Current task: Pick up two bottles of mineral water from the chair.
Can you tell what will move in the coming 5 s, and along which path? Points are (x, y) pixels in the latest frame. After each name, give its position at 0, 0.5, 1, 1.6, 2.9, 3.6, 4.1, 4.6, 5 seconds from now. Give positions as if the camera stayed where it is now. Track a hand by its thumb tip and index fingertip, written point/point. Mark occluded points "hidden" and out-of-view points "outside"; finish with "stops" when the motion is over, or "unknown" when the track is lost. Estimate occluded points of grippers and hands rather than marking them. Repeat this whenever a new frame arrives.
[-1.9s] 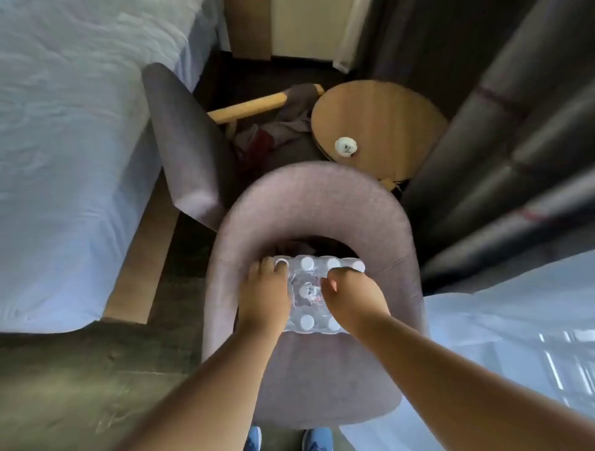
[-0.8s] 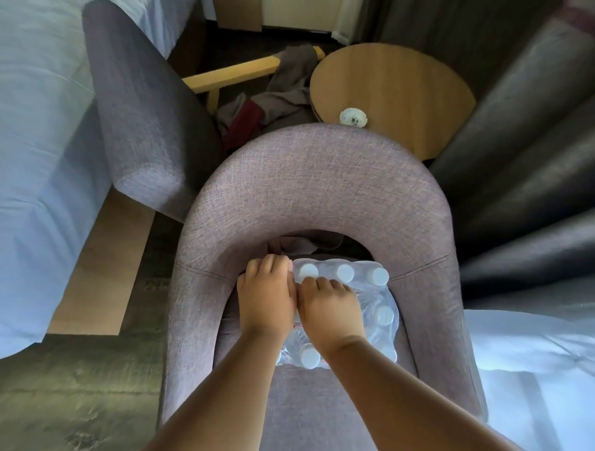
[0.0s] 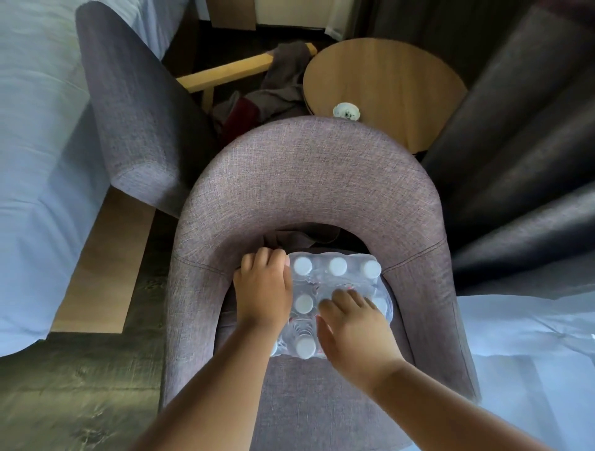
clear water bottle with white cap and red-white label: (303, 306) (299, 306) (317, 244) (317, 236) (304, 252) (323, 262) (318, 264) hidden hidden
clear water bottle with white cap and red-white label: (338, 304) (338, 304) (338, 304) (338, 304) (356, 272) (361, 269) (364, 263) outside hidden
left hand: (279, 267)/(280, 268) (278, 257)/(281, 267) (278, 261)/(280, 270) (336, 281)/(311, 240) (334, 266)/(317, 249) (351, 276)/(319, 258) (350, 264)/(321, 255) (472, 80)/(397, 105) unknown
right hand: (323, 324)/(328, 324) (308, 330)/(305, 321) (319, 190)/(324, 200) (319, 189)/(317, 198) (364, 260)/(384, 254) (367, 191)/(367, 210) (359, 239)/(363, 257) unknown

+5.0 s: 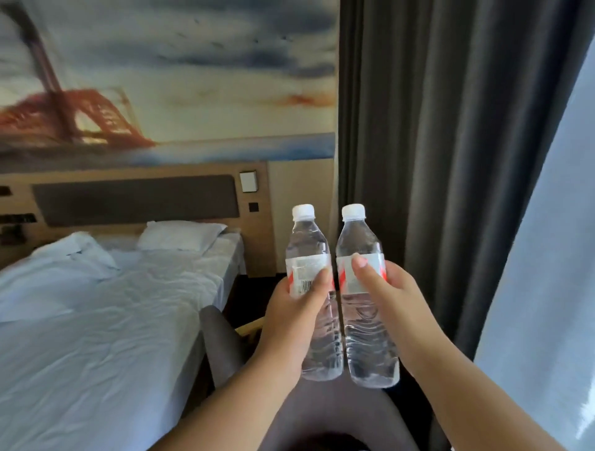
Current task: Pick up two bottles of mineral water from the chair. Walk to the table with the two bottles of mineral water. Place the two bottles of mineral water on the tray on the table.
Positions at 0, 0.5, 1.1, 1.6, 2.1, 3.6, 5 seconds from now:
clear water bottle with white cap and red-white label: (313, 296) (336, 274) (297, 283) outside hidden hidden hidden
clear water bottle with white cap and red-white label: (365, 299) (398, 276) (354, 276) outside hidden hidden hidden
left hand: (335, 270)/(335, 269) (321, 225)/(371, 241) (289, 233)/(325, 242) outside unknown
right hand: (354, 254)/(343, 268) (390, 221)/(365, 231) (346, 228)/(323, 236) outside unknown

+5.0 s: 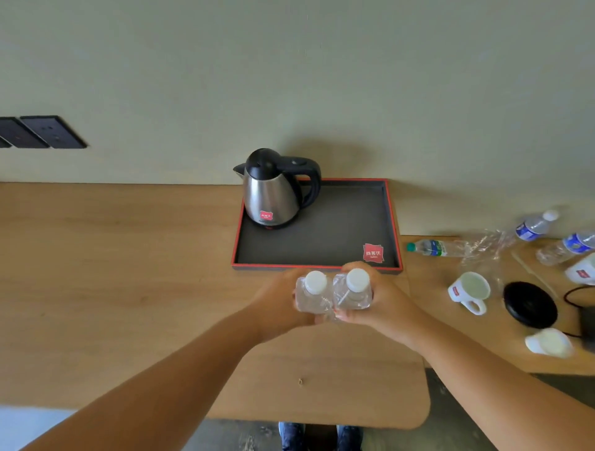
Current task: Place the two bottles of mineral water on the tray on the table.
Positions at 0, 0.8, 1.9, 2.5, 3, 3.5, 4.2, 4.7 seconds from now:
clear water bottle with white cap and red-white label: (314, 297) (311, 301) (340, 250) (352, 159) (352, 160) (360, 160) (359, 154) (358, 163)
clear water bottle with white cap and red-white label: (351, 294) (349, 299) (381, 253) (382, 160) (377, 156) (385, 157) (386, 155) (384, 161)
left hand: (323, 319)/(316, 295) (334, 311)/(316, 248) (351, 216)/(345, 206) (361, 135)/(357, 125) (356, 136)/(354, 130) (366, 140)/(361, 136) (367, 131)/(384, 117) (353, 137)/(355, 143)
right hand: (343, 318)/(342, 283) (332, 319)/(337, 255) (388, 216)/(395, 216) (389, 133)/(388, 134) (378, 130)/(384, 134) (390, 133)/(396, 138) (389, 114)/(400, 115) (388, 129)/(393, 130)

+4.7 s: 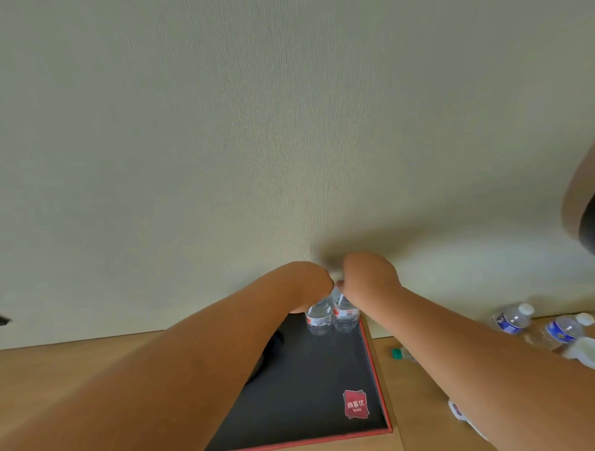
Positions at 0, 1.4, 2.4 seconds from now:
left hand: (309, 288)/(313, 290) (326, 289)/(318, 280) (321, 293)/(320, 279)
right hand: (344, 276)/(349, 274) (357, 284)/(356, 287) (353, 283)/(351, 279)

